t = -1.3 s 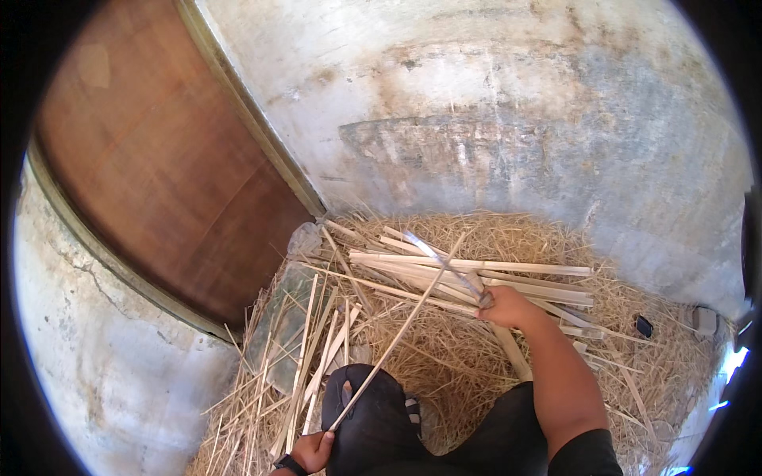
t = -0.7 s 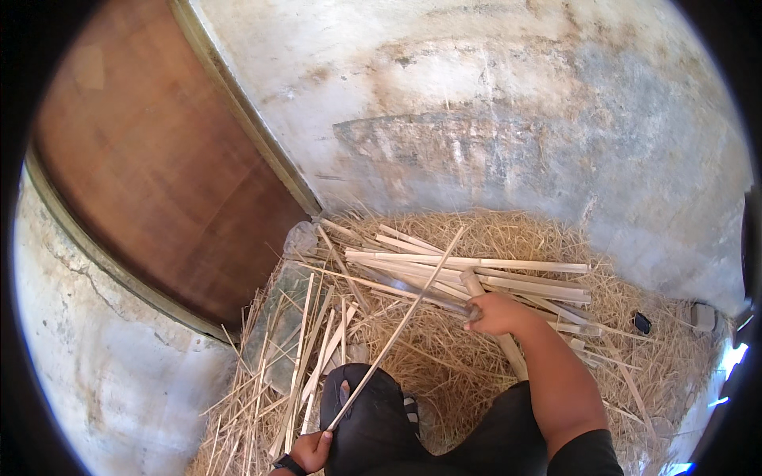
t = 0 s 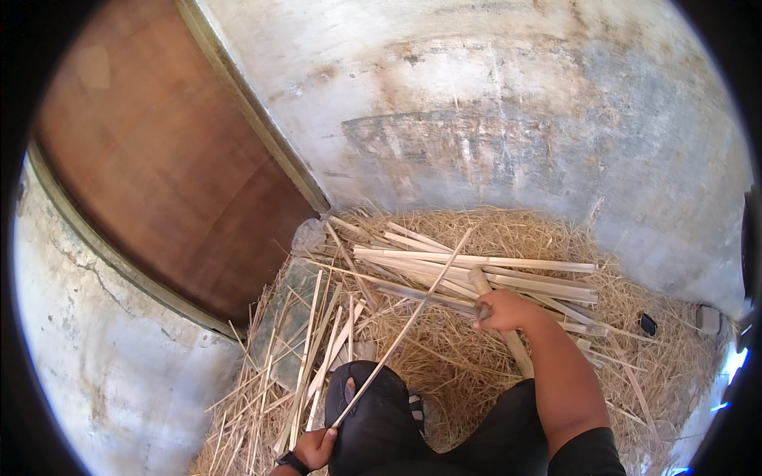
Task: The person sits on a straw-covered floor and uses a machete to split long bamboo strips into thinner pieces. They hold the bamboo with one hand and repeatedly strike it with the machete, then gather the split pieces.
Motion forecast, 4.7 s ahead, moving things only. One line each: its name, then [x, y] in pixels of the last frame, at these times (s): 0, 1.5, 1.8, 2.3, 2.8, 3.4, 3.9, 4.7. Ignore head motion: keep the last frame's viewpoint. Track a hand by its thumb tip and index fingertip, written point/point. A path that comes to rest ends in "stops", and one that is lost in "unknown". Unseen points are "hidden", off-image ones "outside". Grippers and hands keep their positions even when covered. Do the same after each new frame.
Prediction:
machete: [438, 300] [424, 294] [419, 304] [442, 278] [451, 263] [442, 277] [450, 260] [429, 305]
right hand: [475, 327]/[479, 310] [464, 320]/[468, 306] [462, 327]/[464, 313] [469, 315]/[475, 300] [475, 308]/[483, 294] [471, 315]/[477, 300] [477, 307]/[484, 296] [474, 325]/[478, 311]

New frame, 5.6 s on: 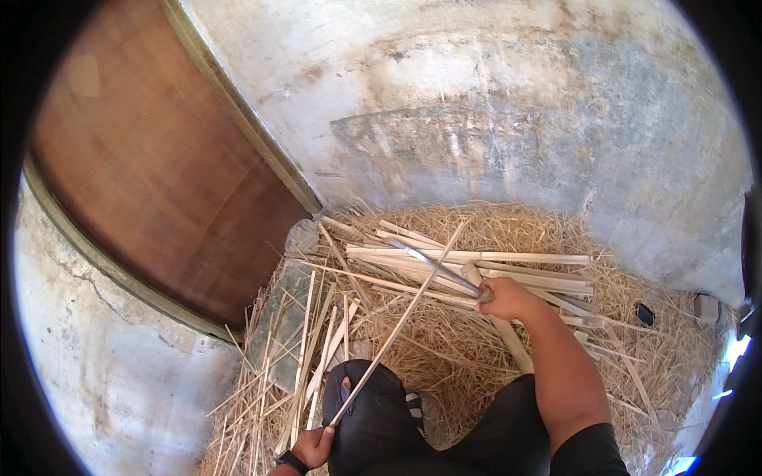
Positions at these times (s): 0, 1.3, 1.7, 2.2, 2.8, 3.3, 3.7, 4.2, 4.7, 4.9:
machete: [445, 271] [449, 271] [420, 316] [427, 307] [435, 299] [414, 317] [403, 327] [399, 334] [395, 344] [459, 267]
long pale bamboo strip: [402, 321] [403, 322] [404, 322] [403, 322] [404, 320] [402, 320] [403, 321] [404, 321] [406, 327] [407, 337]
right hand: [477, 311]/[481, 297] [477, 307]/[484, 291] [467, 328]/[470, 311] [471, 327]/[472, 310] [476, 320]/[478, 302] [467, 322]/[469, 310] [462, 328]/[458, 316] [458, 334]/[454, 320] [458, 335]/[450, 324] [487, 311]/[486, 298]

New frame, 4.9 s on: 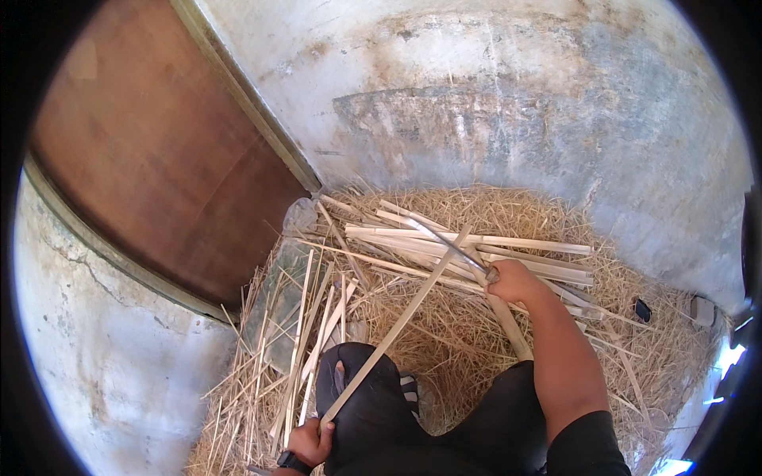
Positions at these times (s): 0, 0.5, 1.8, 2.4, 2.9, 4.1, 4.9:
machete: [457, 250] [497, 229] [372, 341] [387, 335] [389, 333] [390, 335] [425, 260]
long pale bamboo strip: [402, 320] [406, 308] [396, 278] [407, 294] [402, 297] [417, 303] [409, 301]
left hand: [331, 423]/[320, 433] [320, 418]/[321, 433] [332, 412]/[342, 438] [334, 410]/[342, 435] [332, 421]/[340, 440] [338, 421]/[342, 436] [339, 417]/[344, 433]
right hand: [484, 295]/[483, 283] [493, 268]/[504, 262] [446, 327]/[445, 314] [461, 320]/[458, 308] [455, 327]/[453, 314] [449, 323]/[452, 313] [464, 299]/[469, 287]

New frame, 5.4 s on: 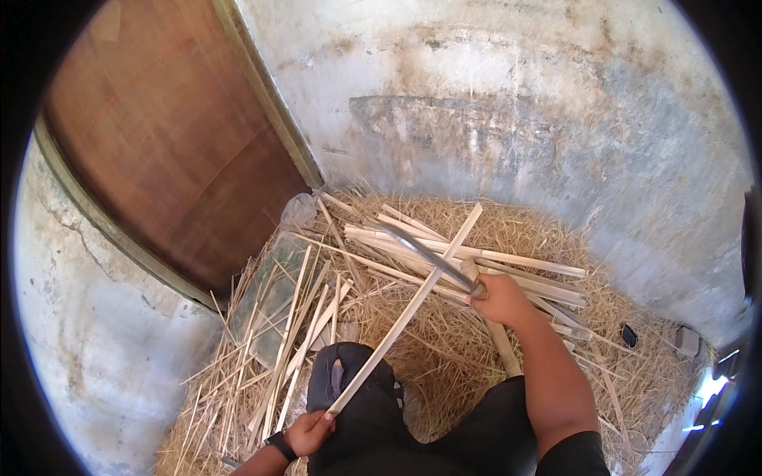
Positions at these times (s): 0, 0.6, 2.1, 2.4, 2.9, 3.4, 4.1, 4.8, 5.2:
machete: [438, 262] [425, 278] [443, 257] [410, 310] [407, 310] [389, 331] [463, 237] [551, 213] [610, 203]
long pale bamboo strip: [412, 307] [413, 307] [414, 307] [417, 313] [416, 313] [417, 314] [403, 304] [382, 281] [460, 194]
left hand: [329, 415]/[332, 432] [330, 414]/[333, 431] [330, 414]/[333, 430] [330, 415]/[332, 432] [330, 416]/[333, 432] [331, 416]/[331, 433] [325, 415]/[330, 432] [298, 390]/[293, 396] [364, 236]/[352, 220]
right hand: [466, 305]/[473, 293] [461, 317]/[467, 303] [470, 305]/[478, 293] [461, 322]/[468, 309] [459, 323]/[462, 311] [450, 331]/[452, 317] [478, 294]/[480, 283] [532, 260]/[538, 263] [567, 244]/[571, 251]

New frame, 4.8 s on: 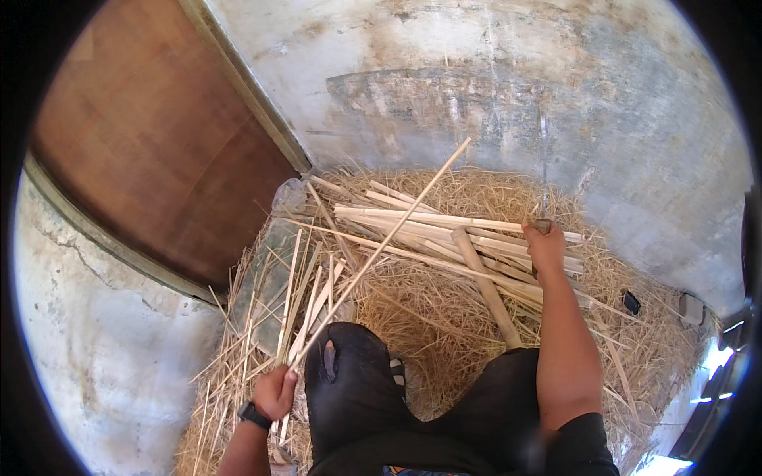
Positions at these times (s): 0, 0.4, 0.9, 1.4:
machete: [544, 176] [605, 164] [553, 164] [537, 167]
long pale bamboo strip: [375, 256] [449, 162] [439, 193] [439, 193]
left hand: [295, 372]/[292, 379] [348, 211]/[336, 196] [310, 313]/[302, 311] [306, 376]/[290, 369]
right hand: [527, 225]/[534, 229] [562, 207]/[567, 215] [534, 219]/[543, 225] [526, 212]/[531, 221]

